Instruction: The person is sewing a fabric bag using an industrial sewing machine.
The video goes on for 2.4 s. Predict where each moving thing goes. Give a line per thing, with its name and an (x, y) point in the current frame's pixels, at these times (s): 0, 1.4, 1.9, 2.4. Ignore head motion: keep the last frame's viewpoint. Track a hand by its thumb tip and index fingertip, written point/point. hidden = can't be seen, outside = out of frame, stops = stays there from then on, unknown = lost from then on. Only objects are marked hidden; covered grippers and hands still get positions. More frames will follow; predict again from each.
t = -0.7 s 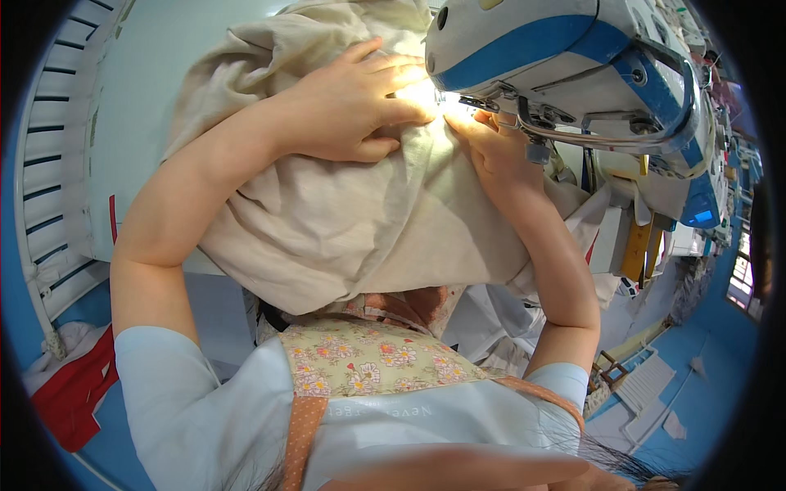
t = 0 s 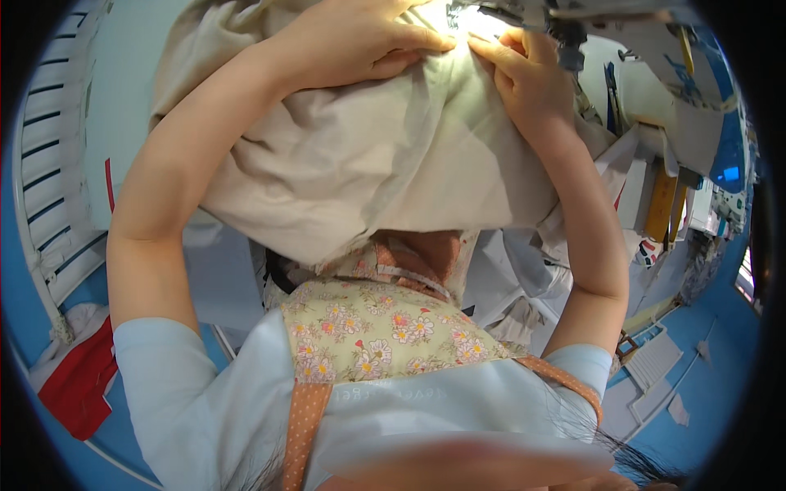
left hand: (415, 66)/(441, 50) (345, 200)/(358, 176) (344, 223)/(375, 208) (360, 223)/(380, 218)
right hand: (493, 67)/(472, 49) (411, 191)/(399, 185) (413, 205)/(407, 203) (413, 207)/(405, 203)

